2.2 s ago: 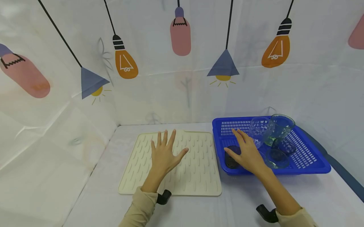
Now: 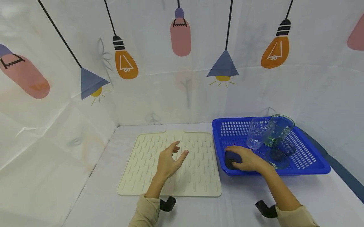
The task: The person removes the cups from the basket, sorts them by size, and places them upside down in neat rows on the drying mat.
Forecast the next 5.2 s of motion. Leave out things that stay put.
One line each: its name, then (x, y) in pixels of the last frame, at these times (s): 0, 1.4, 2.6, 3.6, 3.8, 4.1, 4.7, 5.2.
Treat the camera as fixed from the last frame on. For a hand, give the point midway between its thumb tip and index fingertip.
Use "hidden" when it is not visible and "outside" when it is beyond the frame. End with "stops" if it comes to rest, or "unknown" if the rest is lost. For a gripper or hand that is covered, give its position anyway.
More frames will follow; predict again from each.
small amber glass: (233, 158) (233, 145) (207, 148) (202, 148) (201, 149) stops
left hand: (184, 148) (192, 149) (205, 146) (205, 147) (204, 148) (199, 146) (192, 145) (192, 145)
right hand: (231, 159) (233, 143) (208, 146) (205, 149) (206, 149) (210, 150) (207, 154) (204, 151)

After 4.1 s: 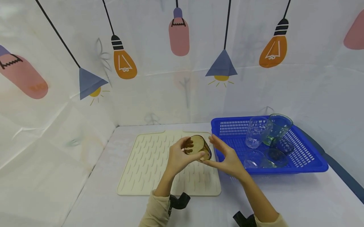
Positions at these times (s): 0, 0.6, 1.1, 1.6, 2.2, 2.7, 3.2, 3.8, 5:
small amber glass: (198, 148) (198, 146) (199, 146) (199, 142) (189, 134) (177, 132) (168, 131) (153, 133) (146, 142)
left hand: (198, 146) (192, 145) (191, 145) (188, 150) (166, 174) (144, 186) (130, 194) (125, 194) (125, 194)
right hand: (209, 149) (206, 153) (204, 151) (205, 143) (195, 131) (182, 128) (172, 128) (155, 130) (144, 138)

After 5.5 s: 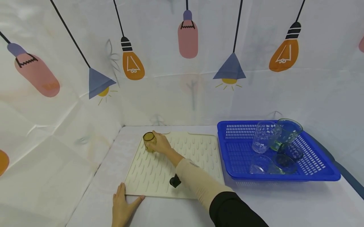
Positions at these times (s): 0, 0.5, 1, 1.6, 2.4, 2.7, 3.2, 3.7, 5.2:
right hand: (149, 138) (156, 136) (170, 137) (190, 144) (224, 154) (236, 156) (257, 157) (275, 156) (274, 166)

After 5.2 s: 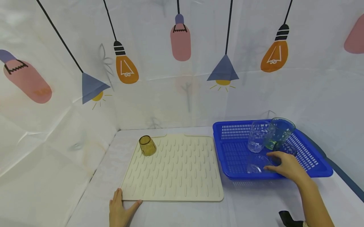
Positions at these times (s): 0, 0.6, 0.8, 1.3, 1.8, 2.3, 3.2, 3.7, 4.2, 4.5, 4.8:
short clear glass: (257, 165) (257, 165) (257, 165) (257, 165) (257, 164) (256, 164) (253, 161) (253, 155) (249, 153) (244, 153) (238, 155)
right hand: (269, 164) (279, 162) (275, 165) (261, 162) (258, 165) (257, 165) (255, 161) (258, 153) (254, 150) (248, 150) (242, 152)

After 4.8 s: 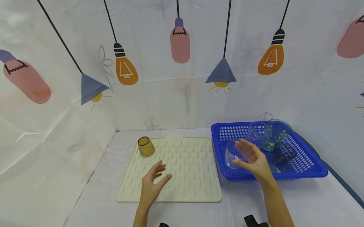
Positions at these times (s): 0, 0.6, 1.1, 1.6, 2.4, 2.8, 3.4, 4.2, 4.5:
short clear glass: (236, 155) (218, 161) (207, 164) (204, 165) (198, 163) (196, 164) (194, 164) (200, 163) (202, 162)
left hand: (166, 170) (186, 164) (196, 164) (199, 166) (199, 164) (199, 163) (193, 162) (194, 164) (190, 166)
right hand: (240, 152) (219, 160) (208, 164) (204, 166) (201, 165) (200, 166) (204, 168) (204, 167) (204, 165)

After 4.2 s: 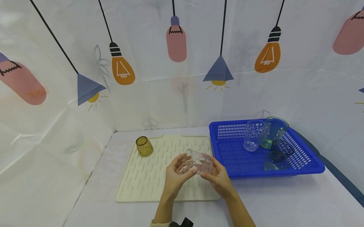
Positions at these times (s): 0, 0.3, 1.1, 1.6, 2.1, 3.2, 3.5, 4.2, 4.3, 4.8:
short clear glass: (198, 162) (200, 161) (191, 155) (185, 149) (178, 143) (172, 145) (165, 144) (159, 148) stops
left hand: (192, 163) (188, 165) (147, 188) (129, 197) (128, 198) stops
right hand: (202, 166) (202, 164) (195, 156) (189, 150) (181, 142) (168, 144) (162, 143) (157, 145) (156, 145) (160, 145)

